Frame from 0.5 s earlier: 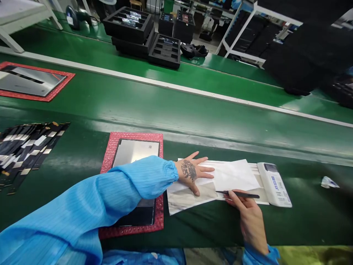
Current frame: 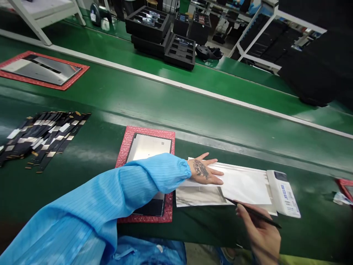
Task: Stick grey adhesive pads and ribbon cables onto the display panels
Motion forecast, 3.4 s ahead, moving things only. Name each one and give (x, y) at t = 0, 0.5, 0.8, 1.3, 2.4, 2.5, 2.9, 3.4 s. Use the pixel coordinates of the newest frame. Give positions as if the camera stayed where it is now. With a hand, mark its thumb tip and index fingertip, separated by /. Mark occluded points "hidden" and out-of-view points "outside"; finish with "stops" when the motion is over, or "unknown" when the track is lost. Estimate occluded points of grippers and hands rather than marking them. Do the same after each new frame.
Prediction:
black tweezers: (254, 213) (231, 217) (214, 220) (195, 220) (188, 214) stops
grey adhesive pad: (212, 195) (188, 202) (167, 208) (143, 214) (150, 203) stops
left hand: (218, 185)/(223, 184) (215, 185)/(228, 180) (160, 178)/(153, 183) (134, 209)/(132, 208) (135, 201)/(130, 209) stops

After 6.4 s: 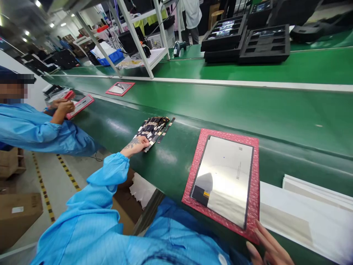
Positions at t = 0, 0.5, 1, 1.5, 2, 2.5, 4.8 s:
black tweezers: hidden hidden hidden (229, 191) (217, 191) (216, 192) (252, 226)
black ribbon cable: hidden (191, 155) (236, 183) (238, 177) (221, 176) (223, 177) (211, 100)
left hand: (150, 145)/(147, 145) (179, 173)/(172, 173) (218, 195)/(209, 196) (202, 200)/(208, 196) (199, 202)/(206, 198) (201, 205)/(207, 199) (215, 66)/(202, 54)

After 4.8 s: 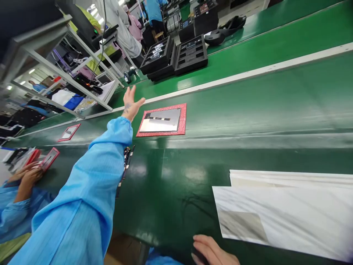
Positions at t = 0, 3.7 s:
black tweezers: (200, 256) (325, 257)
left hand: (145, 94)/(132, 87) (201, 198)/(213, 191)
right hand: (175, 240)/(174, 209) (292, 250)/(295, 234)

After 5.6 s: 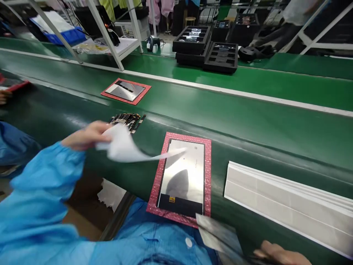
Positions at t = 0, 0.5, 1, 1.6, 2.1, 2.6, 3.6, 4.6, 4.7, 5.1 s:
black tweezers: hidden hidden (240, 222) (238, 222) (239, 222) (228, 228) (228, 228) (231, 228) stops

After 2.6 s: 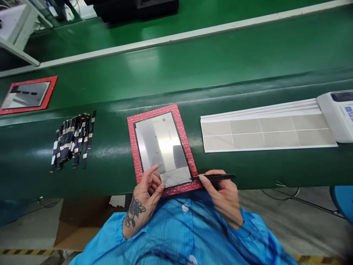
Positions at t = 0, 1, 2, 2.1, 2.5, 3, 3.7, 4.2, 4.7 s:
black tweezers: (215, 177) (215, 178) (217, 177) (217, 177) (220, 176) (219, 176) (240, 192) hidden hidden
left hand: (161, 182)/(156, 167) (163, 183)/(160, 169) (161, 185)/(166, 172) (160, 184)/(166, 172) (161, 184)/(166, 173) (161, 186)/(164, 177) (185, 197)/(182, 173) (165, 189)/(171, 175) (159, 199)/(161, 184)
right hand: (200, 176)/(202, 176) (200, 176)/(202, 176) (200, 178)/(207, 174) (199, 178)/(208, 173) (201, 178)/(213, 172) (201, 178)/(211, 173) (220, 182)/(221, 186) unknown

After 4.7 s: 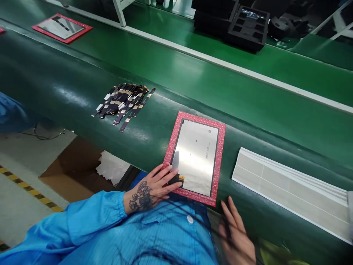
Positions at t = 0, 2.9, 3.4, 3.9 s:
black tweezers: hidden hidden (197, 169) (190, 170)
left hand: (170, 194)/(180, 182) (201, 164)/(190, 166) (179, 179)/(183, 174) (176, 182)/(181, 181)

